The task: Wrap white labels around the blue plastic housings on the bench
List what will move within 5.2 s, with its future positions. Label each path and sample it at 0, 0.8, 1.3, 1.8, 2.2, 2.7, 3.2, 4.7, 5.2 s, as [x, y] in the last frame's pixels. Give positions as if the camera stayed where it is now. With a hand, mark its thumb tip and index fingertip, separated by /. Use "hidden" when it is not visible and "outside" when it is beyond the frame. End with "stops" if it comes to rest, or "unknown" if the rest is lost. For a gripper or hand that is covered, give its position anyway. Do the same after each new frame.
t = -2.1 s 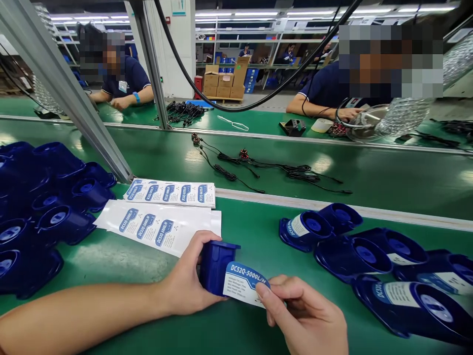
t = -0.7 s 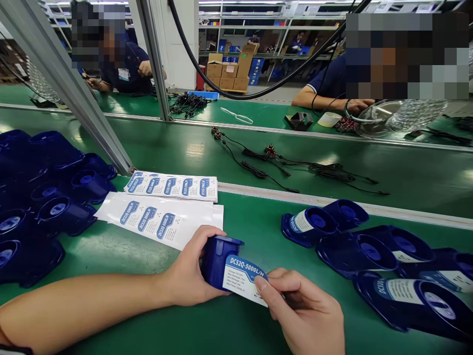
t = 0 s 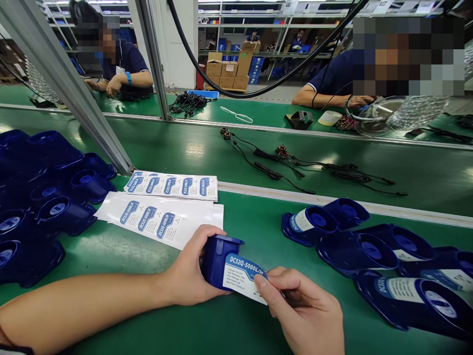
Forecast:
left hand: [235, 291]/[226, 237] [233, 289]/[227, 239] [234, 290]/[226, 239] [234, 290]/[227, 238] [234, 290]/[227, 238] [234, 291]/[227, 239] [234, 290]/[226, 238] [234, 295]/[221, 239] [229, 276]/[223, 241]
right hand: [258, 276]/[265, 294] [259, 277]/[267, 298] [257, 278]/[267, 298] [256, 277]/[265, 296] [255, 277]/[266, 298] [256, 277]/[264, 296] [255, 276]/[263, 294] [256, 274]/[265, 296] [257, 279]/[268, 304]

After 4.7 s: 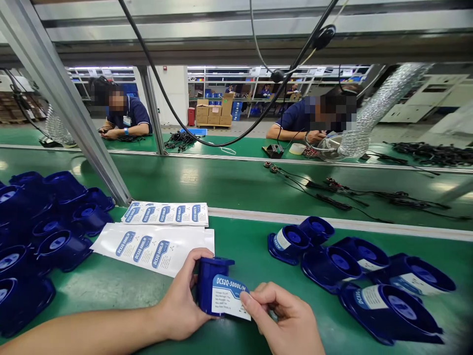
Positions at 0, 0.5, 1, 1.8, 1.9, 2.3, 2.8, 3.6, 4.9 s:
blue plastic housing: [213, 284] [211, 282] [213, 286] [221, 297] [224, 301] [224, 299] [226, 299] [228, 277] [217, 296]
white and blue label: [231, 297] [233, 299] [232, 299] [235, 310] [237, 315] [233, 312] [234, 311] [235, 278] [225, 295]
left hand: [226, 318]/[211, 261] [221, 300]/[213, 262] [225, 310]/[210, 263] [228, 322]/[222, 274] [227, 322]/[226, 279] [222, 323]/[224, 279] [226, 321]/[223, 278] [219, 295]/[205, 244] [224, 315]/[213, 282]
right hand: [241, 291]/[252, 315] [242, 295]/[255, 321] [243, 292]/[254, 316] [232, 292]/[233, 264] [225, 297]/[227, 269] [214, 332]/[224, 270] [218, 311]/[224, 271] [237, 307]/[229, 265] [224, 322]/[221, 273]

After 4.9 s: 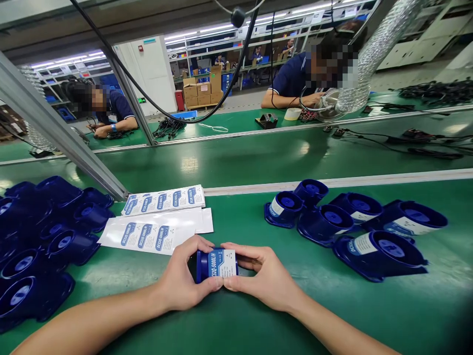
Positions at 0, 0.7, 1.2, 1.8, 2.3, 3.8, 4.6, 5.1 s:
blue plastic housing: [216, 265] [217, 270] [219, 274] [216, 277] [222, 284] [225, 293] [225, 296] [214, 267]
white and blue label: [222, 263] [224, 269] [225, 276] [226, 280] [229, 293] [234, 296] [230, 315] [210, 278]
left hand: [222, 280]/[210, 254] [224, 284]/[210, 268] [225, 285]/[216, 259] [224, 274]/[222, 253] [222, 268]/[227, 259] [218, 317]/[226, 258] [209, 319]/[216, 259] [193, 249]/[203, 229]
right hand: [223, 285]/[219, 245] [227, 287]/[222, 254] [218, 298]/[231, 272] [225, 299]/[229, 273] [227, 284]/[226, 265] [212, 305]/[211, 280] [229, 283]/[212, 277] [224, 277]/[207, 238]

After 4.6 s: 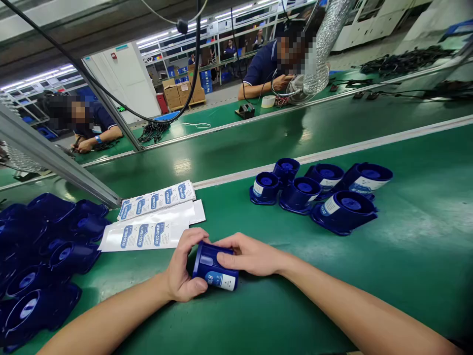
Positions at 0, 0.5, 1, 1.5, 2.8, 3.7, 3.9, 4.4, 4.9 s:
blue plastic housing: [216, 267] [212, 246] [213, 241] [214, 243] [217, 243] [217, 248] [217, 249] [214, 239] [223, 244]
white and blue label: [221, 281] [204, 258] [206, 254] [205, 253] [209, 251] [207, 258] [208, 258] [209, 245] [215, 240]
left hand: [203, 288]/[204, 238] [185, 236]/[195, 219] [221, 261]/[198, 218] [191, 255]/[199, 216] [220, 273]/[197, 217] [217, 269]/[200, 232] [217, 273]/[201, 232] [217, 263]/[198, 222] [215, 267]/[205, 219]
right hand: [217, 256]/[206, 257] [213, 251]/[198, 224] [215, 245]/[204, 222] [216, 243]/[203, 228] [217, 238]/[204, 234] [211, 250]/[209, 229] [211, 263]/[210, 230] [219, 280]/[219, 210] [220, 264]/[205, 235]

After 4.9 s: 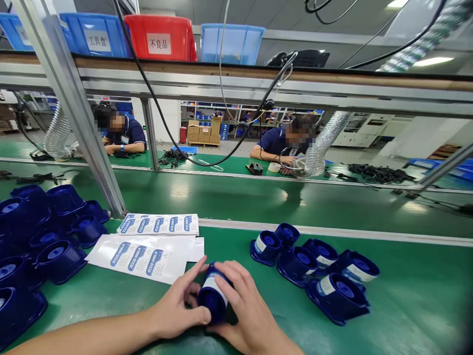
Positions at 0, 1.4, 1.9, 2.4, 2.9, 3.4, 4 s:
blue plastic housing: [214, 294] hidden hidden [264, 273] stops
blue plastic housing: [16, 314] [16, 314] [16, 314] [134, 260] [203, 287] [201, 279] [207, 296]
white and blue label: [157, 261] [153, 262] outside [152, 201] [200, 268] [235, 254] [233, 230]
right hand: [212, 316]/[213, 277] [150, 283]/[143, 289] [6, 334]/[5, 261] [143, 271]/[165, 215] [209, 312]/[204, 273] [246, 265]/[247, 257] [232, 279]/[242, 243]

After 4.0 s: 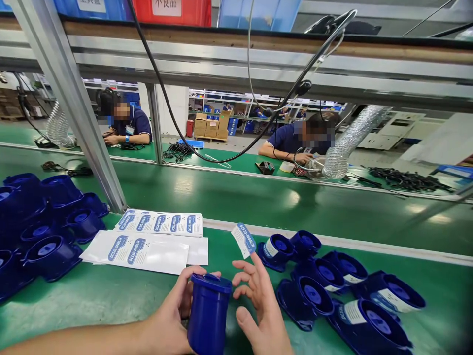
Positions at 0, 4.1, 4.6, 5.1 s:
blue plastic housing: [209, 313] [198, 294] stops
white and blue label: [244, 240] hidden [211, 299] [210, 299]
left hand: outside/[206, 276] [206, 316]/[202, 264] stops

